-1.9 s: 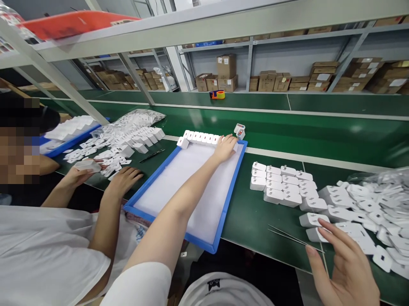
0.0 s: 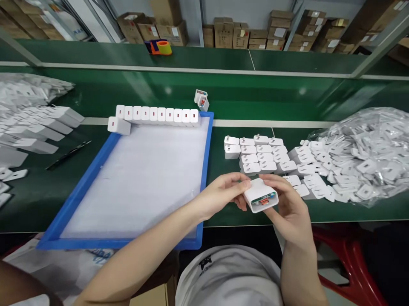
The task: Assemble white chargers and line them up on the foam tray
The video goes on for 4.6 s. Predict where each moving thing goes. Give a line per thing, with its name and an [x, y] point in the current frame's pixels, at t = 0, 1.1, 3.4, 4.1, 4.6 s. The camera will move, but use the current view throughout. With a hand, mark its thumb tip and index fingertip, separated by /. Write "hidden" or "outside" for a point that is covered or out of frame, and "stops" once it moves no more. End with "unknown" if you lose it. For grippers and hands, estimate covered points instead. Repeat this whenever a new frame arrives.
left hand: [257, 181]/[253, 189] [253, 187]/[265, 189] unknown
right hand: [262, 203]/[264, 186] [256, 205]/[260, 191] [272, 199]/[268, 187] [366, 208]/[363, 201] [335, 202]/[332, 193]

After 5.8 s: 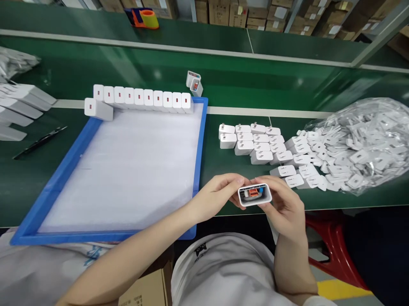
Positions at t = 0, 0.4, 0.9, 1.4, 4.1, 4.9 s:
white charger body: [254, 195] [258, 194] [259, 197] [261, 204] hidden hidden
white charger body: [261, 157] [261, 157] [261, 157] [261, 157] [261, 157] [267, 164]
left hand: [252, 178]/[253, 191] [252, 185]/[254, 180] [256, 205]/[251, 185] [253, 210]/[248, 189] [251, 139]/[262, 82] [264, 169]/[267, 161]
right hand: [257, 200]/[257, 183] [262, 196]/[264, 176] [257, 208]/[264, 178] [262, 213]/[263, 186] [345, 191]/[348, 181] [344, 190]/[348, 179]

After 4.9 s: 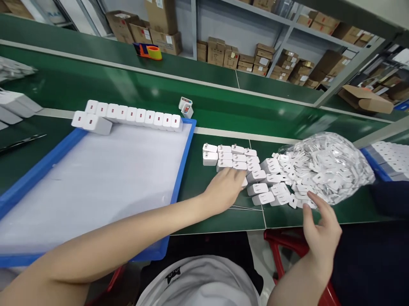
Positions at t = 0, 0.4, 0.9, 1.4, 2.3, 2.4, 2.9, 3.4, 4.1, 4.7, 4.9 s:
white charger body: [243, 181] [233, 207] [225, 207] [231, 210] [223, 214] [222, 214] [228, 210] [226, 211] [223, 203] [225, 205] [225, 206]
left hand: [239, 186]/[243, 179] [231, 194]/[229, 197] [222, 193]/[226, 192] [226, 219]/[233, 204] [227, 220]/[233, 201] [227, 220]/[234, 201] [220, 205]/[234, 197] [218, 206]/[233, 196] [220, 192]/[232, 195] stops
right hand: [305, 206]/[307, 196] [233, 220]/[239, 194] [214, 224]/[228, 189] [232, 218]/[231, 206] [226, 220]/[230, 215] [226, 219]/[230, 213] [227, 213]/[225, 208] [227, 215]/[224, 215] [292, 200]/[295, 200] [292, 205]/[297, 204] [301, 206]/[305, 204]

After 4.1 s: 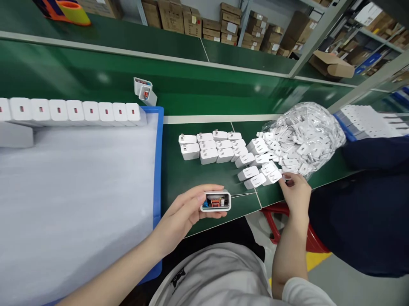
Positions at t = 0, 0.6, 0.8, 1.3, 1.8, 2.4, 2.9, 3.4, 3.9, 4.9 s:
white charger body: [215, 201] [209, 207] [210, 207] [210, 205] [199, 207] [206, 202] [203, 203] [203, 202] [210, 201] [203, 203]
white charger end cap: hidden hidden [289, 175] [212, 206] [199, 210] [206, 207] [203, 207] [204, 208] [211, 209] [203, 205]
left hand: [209, 192]/[224, 190] [210, 196]/[224, 194] [210, 195]/[224, 194] [206, 188]/[222, 194] [216, 199]/[223, 196] [209, 201]/[220, 192] [206, 201]/[217, 194] [205, 202]/[216, 189] [212, 210]/[218, 186] [206, 192]/[214, 191]
right hand: [282, 177]/[284, 175] [282, 181]/[287, 178] [291, 180]/[294, 177] [230, 212]/[218, 213] [227, 215]/[212, 209] [221, 202]/[217, 187] [216, 201]/[212, 187] [218, 203]/[215, 183] [222, 202]/[222, 191] [213, 202]/[211, 190]

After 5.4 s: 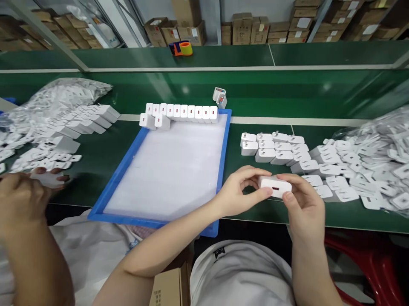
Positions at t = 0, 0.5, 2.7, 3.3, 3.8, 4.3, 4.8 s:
white charger body: [275, 186] [226, 127] [222, 113] stops
white charger body: [249, 148] [249, 148] [249, 148] [249, 148] [249, 148] [243, 146] [289, 191]
white charger end cap: [275, 189] [225, 126] [222, 111] stops
left hand: [275, 191]/[273, 178] [231, 130]/[227, 136] [95, 210]/[128, 185] [164, 228]/[180, 187] [253, 171]/[253, 158] [244, 158]/[248, 154] [284, 200]/[285, 182]
right hand: [282, 192]/[280, 180] [316, 191]/[313, 175] [321, 203]/[321, 192] [385, 192]/[387, 187] [359, 186]/[357, 184] [358, 185]/[364, 179] [284, 204]/[303, 183]

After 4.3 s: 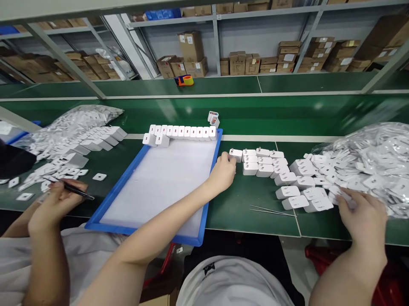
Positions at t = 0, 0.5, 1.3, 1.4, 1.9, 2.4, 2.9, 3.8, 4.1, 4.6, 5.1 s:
white charger body: [230, 161] [261, 198] [252, 200] [253, 201] [253, 205] [252, 205] [254, 204] [250, 203] [251, 202] [253, 198] [254, 200]
left hand: [231, 171]/[235, 167] [255, 206]/[257, 190] [246, 205]/[256, 191] [246, 207]/[256, 191] [244, 211]/[257, 195] [250, 217]/[258, 195] [248, 210]/[257, 196] [255, 208]/[260, 201] [256, 209]/[261, 199] [253, 192]/[262, 196] [249, 191]/[261, 197]
right hand: [338, 196]/[343, 190] [260, 211]/[273, 191] [259, 212]/[261, 196] [260, 212]/[256, 199] [258, 212]/[249, 210] [257, 216]/[253, 207] [257, 216]/[258, 201] [256, 215]/[254, 219] [257, 217]/[261, 216] [331, 195]/[333, 192] unknown

